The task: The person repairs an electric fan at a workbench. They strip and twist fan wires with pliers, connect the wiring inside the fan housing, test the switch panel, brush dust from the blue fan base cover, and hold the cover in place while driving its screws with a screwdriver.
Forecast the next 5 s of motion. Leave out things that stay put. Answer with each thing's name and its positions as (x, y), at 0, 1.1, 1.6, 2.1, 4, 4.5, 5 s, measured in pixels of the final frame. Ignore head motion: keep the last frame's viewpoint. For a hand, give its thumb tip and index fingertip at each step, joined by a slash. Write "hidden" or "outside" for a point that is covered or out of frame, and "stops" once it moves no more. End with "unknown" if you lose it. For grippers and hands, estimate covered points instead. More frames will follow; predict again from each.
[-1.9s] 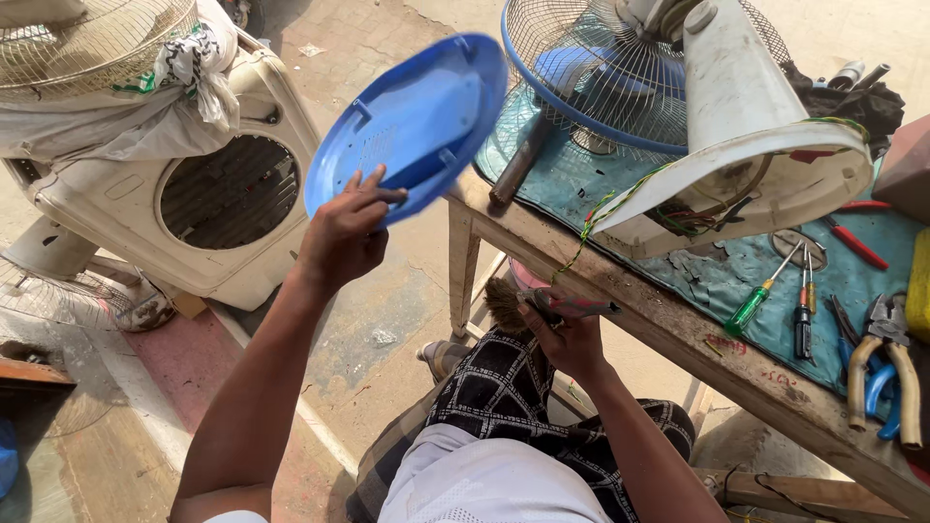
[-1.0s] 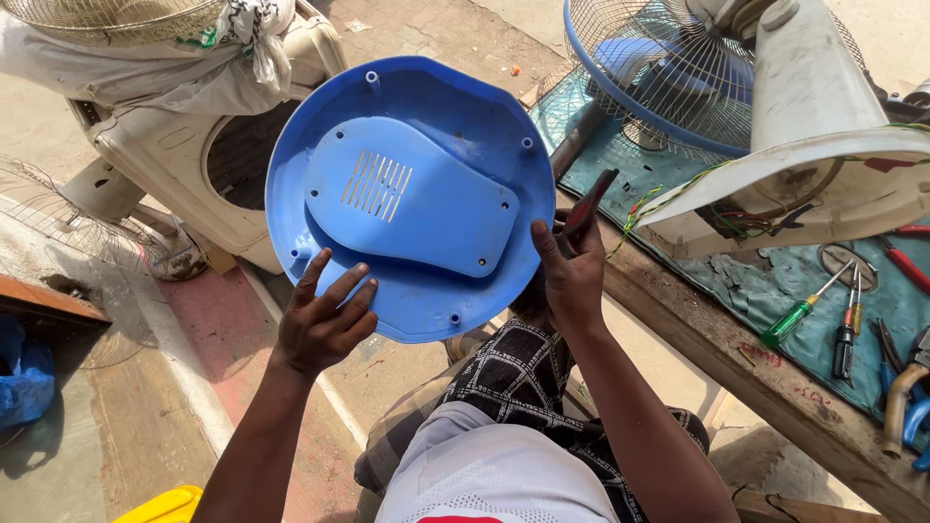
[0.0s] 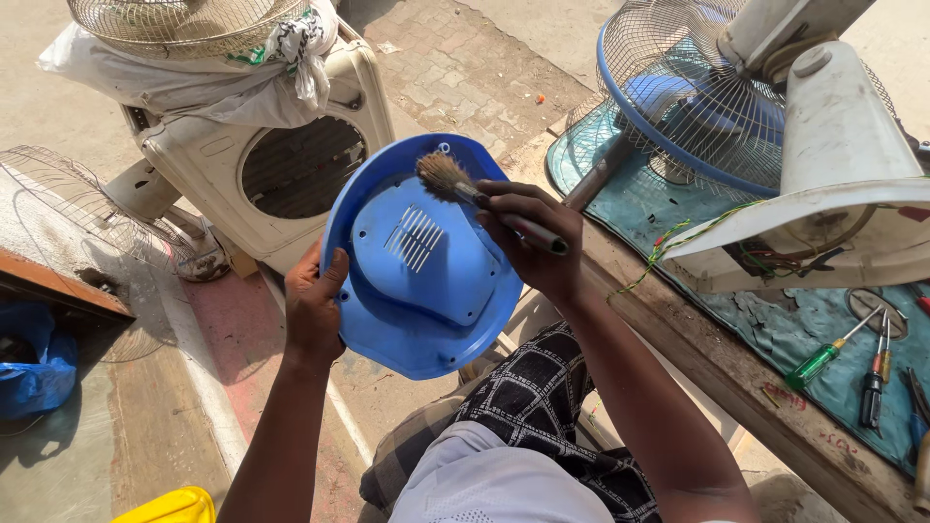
blue fan base cover: (424, 256) (429, 215) (424, 179) (421, 185) hidden hidden (533, 183)
paintbrush: (487, 202) (460, 171) (448, 263) (564, 169) outside outside outside
left hand: (339, 251)/(352, 226) (335, 237)/(350, 197) (304, 225)/(335, 209) (305, 254)/(334, 231) unknown
right hand: (485, 217)/(494, 206) (432, 214)/(439, 203) (462, 284)/(468, 272) (508, 206)/(525, 200) outside (854, 377)/(925, 342) (911, 446)/outside

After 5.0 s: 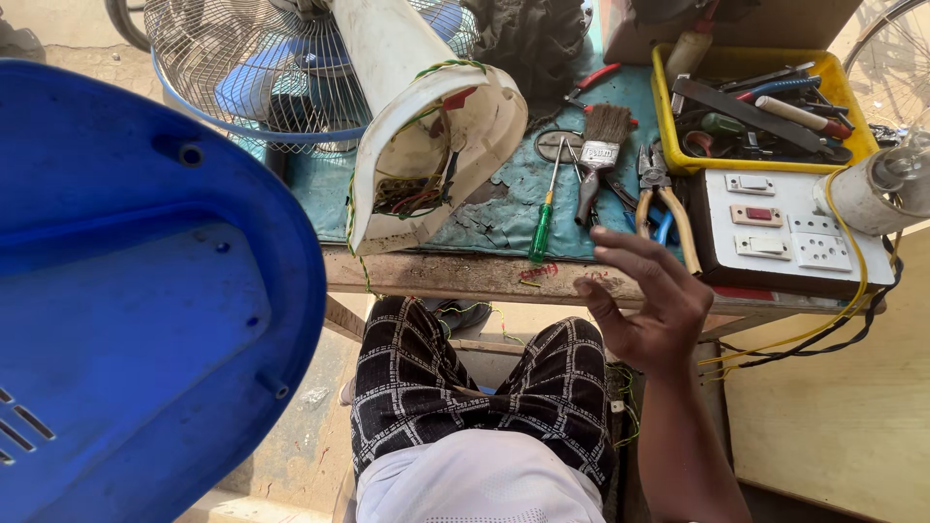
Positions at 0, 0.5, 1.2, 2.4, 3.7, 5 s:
blue fan base cover: (124, 298) (533, 420) (783, 503) (774, 337) (706, 242) (503, 137)
white electric fan with wire cage: (363, 65) (363, 65) (363, 65) (332, 71) (337, 74) (313, 47)
left hand: outside/(41, 458) outside/(362, 421) outside/(550, 421) (364, 249)/(336, 215) (387, 206)/(367, 185) (368, 206)/(364, 184)
right hand: (578, 278)/(603, 251) (520, 460)/(576, 398) (660, 341)/(684, 288) (702, 284)/(729, 246) (580, 237)/(627, 189) (445, 186)/(513, 133)

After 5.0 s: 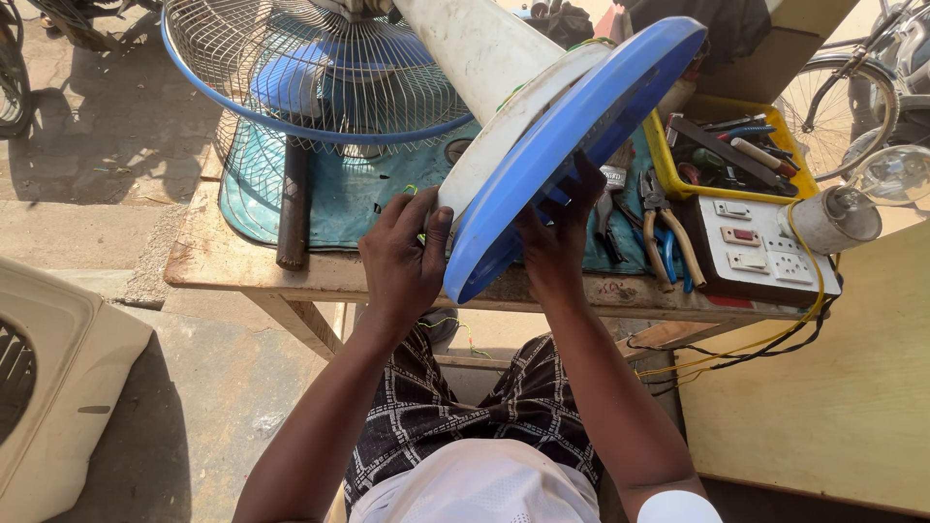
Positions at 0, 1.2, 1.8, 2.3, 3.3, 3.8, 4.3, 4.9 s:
blue fan base cover: (570, 157) (625, 181) (629, 172) (609, 165) (580, 154) (556, 149) (520, 155) (499, 155)
white electric fan with wire cage: (421, 58) (363, 37) (366, 29) (365, 32) (417, 41) (401, 31) (409, 23) (448, 5)
left hand: (448, 212)/(436, 191) (435, 295)/(419, 191) (440, 296)/(442, 201) (476, 312)/(438, 191) (470, 249)/(445, 201) (476, 233)/(447, 206) (449, 239)/(426, 229) (542, 157)/(508, 52)
right hand: (513, 197)/(574, 154) (493, 224)/(508, 182) (505, 225)/(523, 187) (474, 214)/(492, 177) (604, 181)/(627, 170) (581, 163)/(592, 138) (575, 154)/(578, 116) (577, 158)/(583, 118)

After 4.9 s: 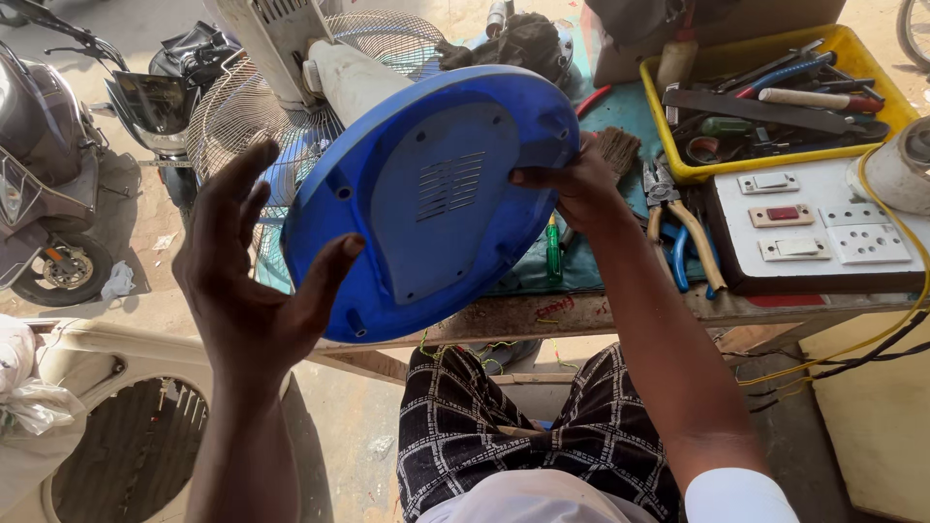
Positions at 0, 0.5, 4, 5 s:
blue fan base cover: (433, 200) (425, 203) (389, 172) (407, 210)
white electric fan with wire cage: (312, 94) (422, 48) hidden (238, 192)
left hand: (358, 235)/(277, 157) (391, 153)/(372, 106) (427, 272)/(330, 209) (405, 285)/(394, 276)
right hand: (516, 181)/(517, 137) (508, 183)/(507, 141) (465, 253)/(464, 224) (462, 285)/(446, 270)

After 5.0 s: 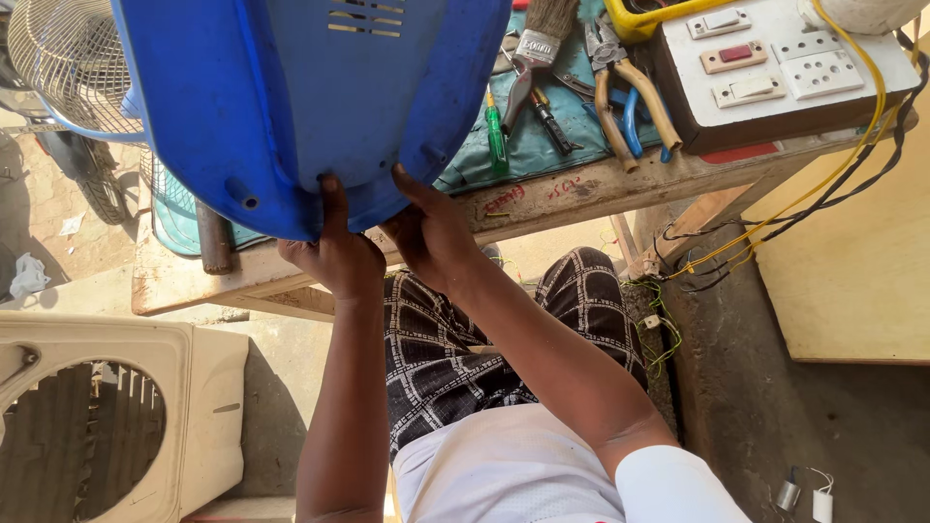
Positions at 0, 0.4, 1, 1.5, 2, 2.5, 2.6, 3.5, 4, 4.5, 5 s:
blue fan base cover: (317, 87) (334, 92) (354, 108) (364, 95) (354, 106) (357, 108) (355, 110) (361, 117) (367, 114) stops
white electric fan with wire cage: (73, 65) (106, 72) (133, 104) (144, 109) (150, 120) (148, 123) (147, 122) (144, 122) (148, 124) (145, 122) (140, 119)
black-handled screwdriver: (546, 113) (546, 113) (546, 113) (546, 113) (546, 113) (546, 113) (546, 113) (583, 144) (420, 225) stops
small screw: hidden hidden (502, 161) (424, 170) (344, 178) stops
left hand: (331, 178)/(316, 171) (338, 184)/(321, 178) (347, 179)/(338, 181) (354, 185)/(338, 181) (351, 185)/(339, 181) (351, 187)/(335, 183) (351, 187)/(338, 187) (343, 184)/(328, 179) stops
right hand: (399, 176)/(380, 166) (583, 143)/(578, 129) (513, 171)/(505, 160) (361, 187)/(350, 180) (354, 178)/(349, 173) (346, 177)/(353, 170) (350, 180)/(359, 170) (582, 177)/(598, 171) (460, 255)/(462, 248) (454, 255)/(453, 249) (432, 255)/(464, 247)

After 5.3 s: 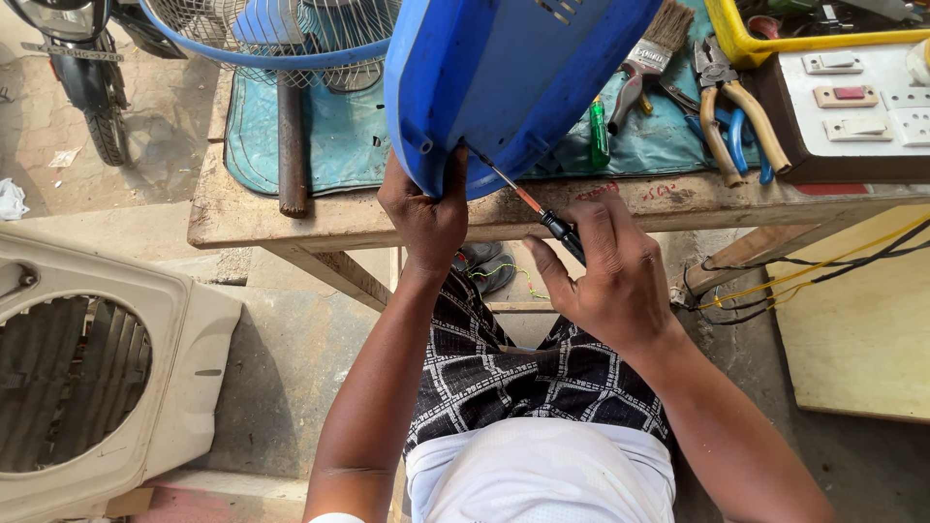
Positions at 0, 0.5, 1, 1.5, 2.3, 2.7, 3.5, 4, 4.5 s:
blue fan base cover: (509, 76) (507, 75) (507, 76) (509, 72) (518, 57) (522, 45) (515, 49) (515, 57) (525, 50)
white electric fan with wire cage: (283, 36) (279, 32) (279, 36) (279, 27) (286, 4) outside outside (283, 2) (284, 0)
black-handled screwdriver: (532, 202) (521, 202) (523, 196) (524, 195) (520, 197) (514, 197) (515, 200) (514, 193) (512, 181)
right hand: (541, 237)/(573, 227) (530, 231)/(554, 209) (537, 223)/(564, 212) (535, 222)/(554, 197) (539, 224)/(558, 197) (528, 227)/(540, 194) (525, 221)/(525, 202) (529, 211)/(525, 194) (545, 220)/(542, 188)

